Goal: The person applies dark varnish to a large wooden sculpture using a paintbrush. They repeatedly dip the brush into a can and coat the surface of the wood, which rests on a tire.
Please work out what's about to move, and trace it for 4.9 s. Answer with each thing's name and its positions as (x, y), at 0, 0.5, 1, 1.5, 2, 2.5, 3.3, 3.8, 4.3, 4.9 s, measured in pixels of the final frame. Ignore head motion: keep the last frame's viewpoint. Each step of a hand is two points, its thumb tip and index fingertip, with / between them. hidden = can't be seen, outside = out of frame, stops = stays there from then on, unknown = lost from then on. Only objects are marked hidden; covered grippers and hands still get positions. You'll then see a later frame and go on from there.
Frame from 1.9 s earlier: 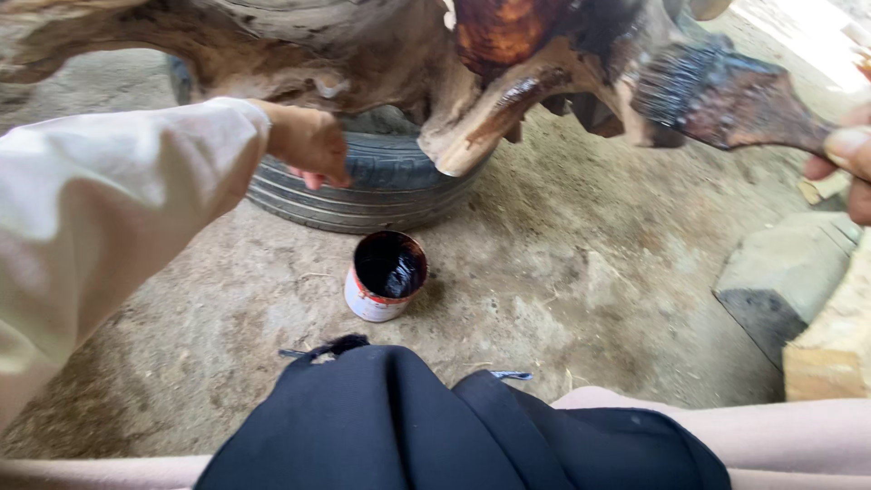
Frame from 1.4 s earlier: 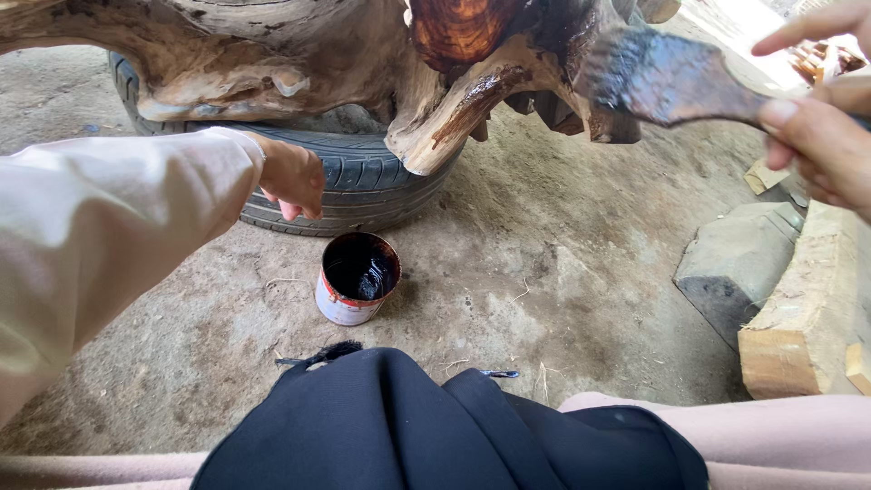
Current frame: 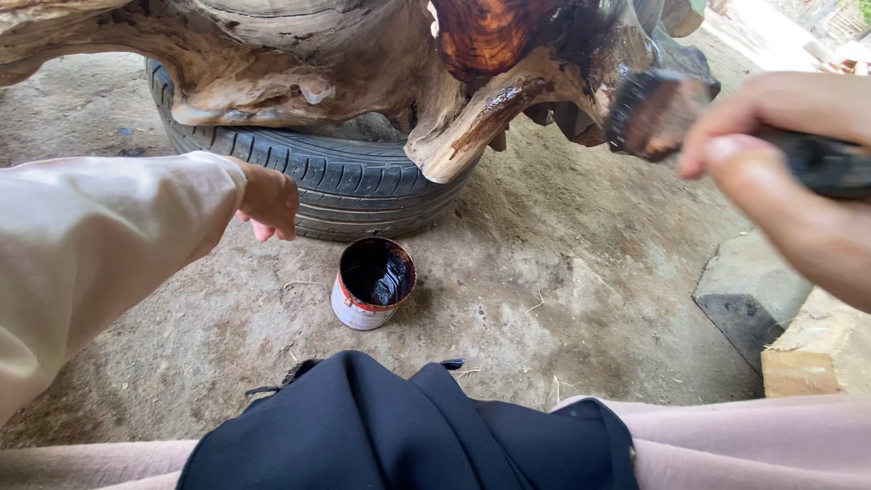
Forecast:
wooden-handled paintbrush: (708, 125) (640, 145) (655, 139) (711, 164) (642, 144) (580, 102) (581, 130) (563, 121) (413, 200) (421, 189)
left hand: (293, 240)/(286, 240) (292, 242)/(284, 239) (276, 245)/(268, 243) (273, 249)/(265, 247) (273, 251)/(264, 248) (263, 247)/(252, 247) (284, 250)/(271, 247) (281, 253)/(265, 252) (305, 263)/(291, 262) (305, 266)/(293, 265)
right hand: (733, 148)/(705, 176) (639, 178)/(649, 206) (625, 134)/(617, 168) (752, 195)/(720, 209) (673, 169)/(658, 184) (593, 157)/(598, 164) (598, 173)/(609, 181) (569, 167)/(575, 176) (410, 226)/(415, 227) (423, 214)/(425, 223)

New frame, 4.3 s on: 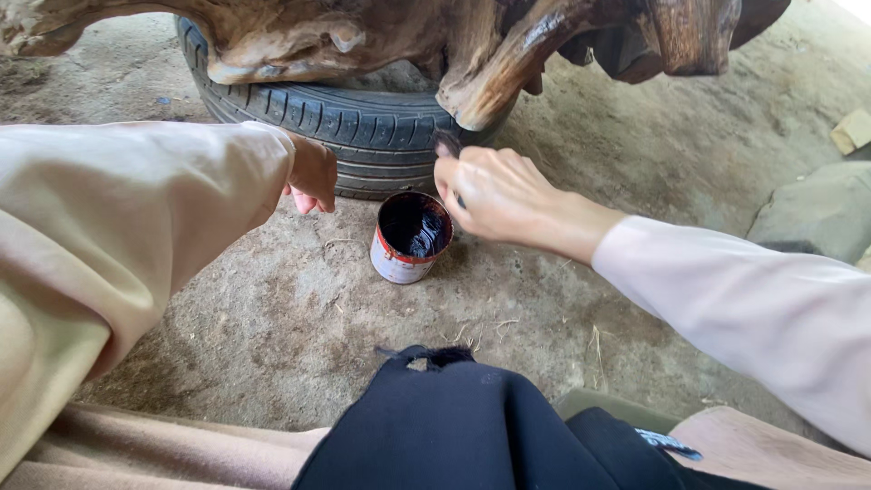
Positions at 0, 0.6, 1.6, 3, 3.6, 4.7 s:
wooden-handled paintbrush: (448, 152) (455, 141) (530, 114) hidden (484, 82) (463, 93)
left hand: (343, 223)/(329, 223) (342, 227)/(330, 227) (366, 227)/(350, 224) (366, 214)/(348, 221) (365, 212)/(348, 223) (350, 225)/(330, 232)
right hand: (445, 179)/(451, 181) (457, 167)/(460, 176) (524, 140)/(512, 147) (506, 64)/(500, 43) (460, 121)/(452, 107) (430, 128)/(429, 115)

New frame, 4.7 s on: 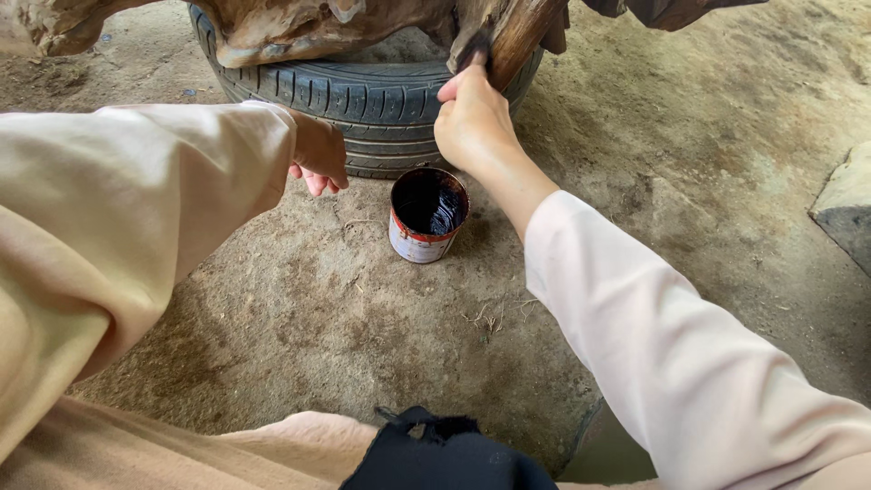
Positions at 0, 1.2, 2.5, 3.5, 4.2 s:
wooden-handled paintbrush: (476, 57) (481, 63) (440, 214) (452, 200) (467, 181)
left hand: (368, 205)/(350, 212) (366, 200)/(351, 210) (358, 220)/(344, 210) (365, 223)/(353, 190) (352, 249)/(351, 182)
right hand: (442, 98)/(442, 84) (457, 109)/(445, 101) (437, 210)/(451, 215) (472, 198)/(483, 187) (503, 180)/(502, 173)

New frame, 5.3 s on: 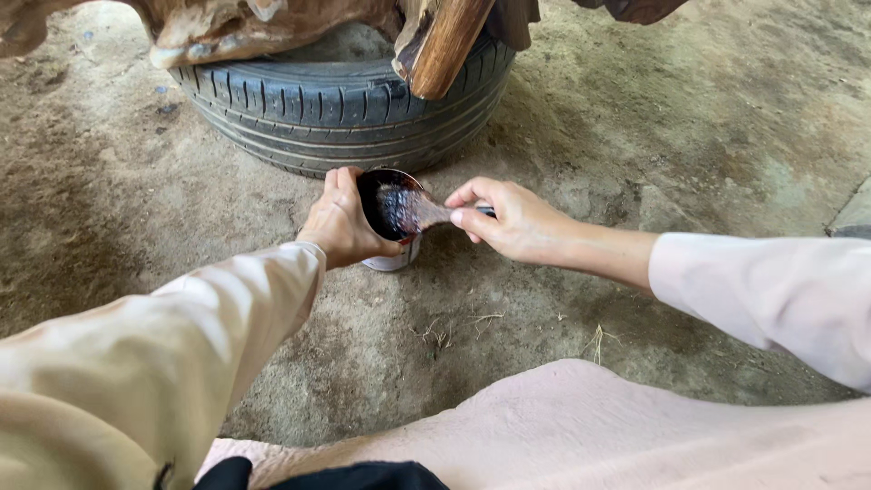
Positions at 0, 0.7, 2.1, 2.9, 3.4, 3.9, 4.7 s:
wooden-handled paintbrush: (425, 212) (512, 221) (624, 75) (647, 29) (636, 47) (642, 95) (622, 135)
white varnish can with red rim: (389, 220) (469, 218) (477, 220) stops
left hand: (401, 248)/(353, 169) (475, 247)/(432, 173) (454, 287)/(396, 189) (401, 224)/(381, 203) (389, 250)/(371, 236) (402, 261)/(385, 244) (407, 263)/(389, 247)
right hand: (457, 216)/(454, 210) (546, 241)/(540, 234) (649, 128)/(650, 114) (661, 77)/(641, 79) (645, 67)/(630, 80) (642, 69)/(642, 70) (627, 115)/(614, 104)

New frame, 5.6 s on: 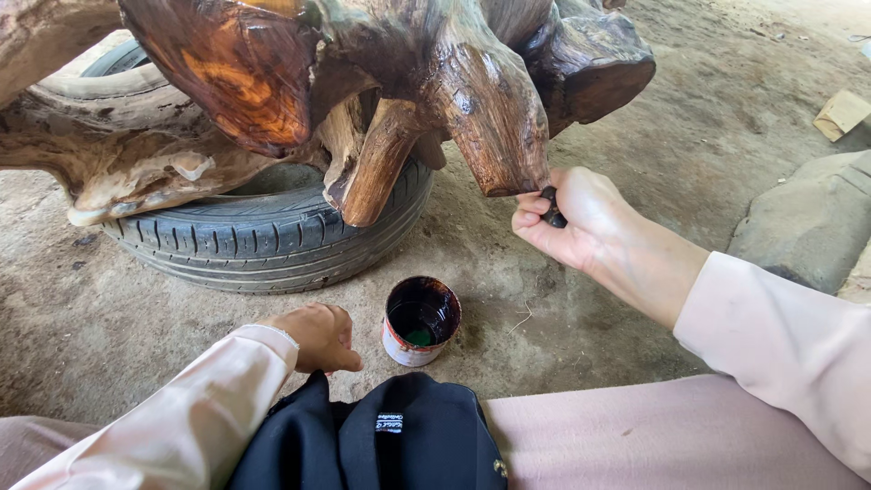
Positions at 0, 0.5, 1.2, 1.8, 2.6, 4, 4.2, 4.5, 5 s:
wooden-handled paintbrush: (550, 204) (545, 183) (539, 155) (560, 145) (519, 134) hidden hidden hidden hidden
left hand: (357, 367)/(339, 349) (355, 377)/(338, 354) (320, 401)/(300, 395) (311, 405)/(296, 408) (296, 411)/(279, 417) (310, 405)/(289, 411) (314, 404)/(295, 408) (324, 401)/(306, 404) (322, 392)/(319, 391)
right hand: (543, 186)/(542, 181) (545, 173)/(537, 157) (543, 184)/(544, 177) (580, 162)/(562, 171) (536, 171)/(536, 168) unknown

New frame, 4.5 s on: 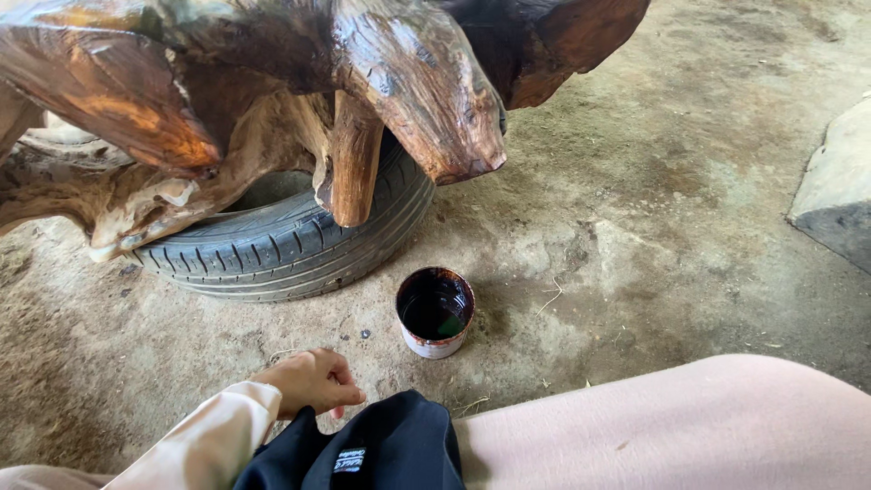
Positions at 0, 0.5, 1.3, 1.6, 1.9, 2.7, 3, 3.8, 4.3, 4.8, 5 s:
wooden-handled paintbrush: hidden hidden outside outside (639, 16) outside (611, 42) (566, 115) (595, 125) (616, 120) (606, 109)
left hand: (360, 396)/(345, 399) (358, 387)/(355, 387) (380, 355)/(361, 362) (380, 354)/(359, 363) (379, 355)/(360, 364) (386, 356)/(367, 364) (389, 354)/(373, 363) (381, 362)/(363, 371) (373, 369)/(356, 377) stops

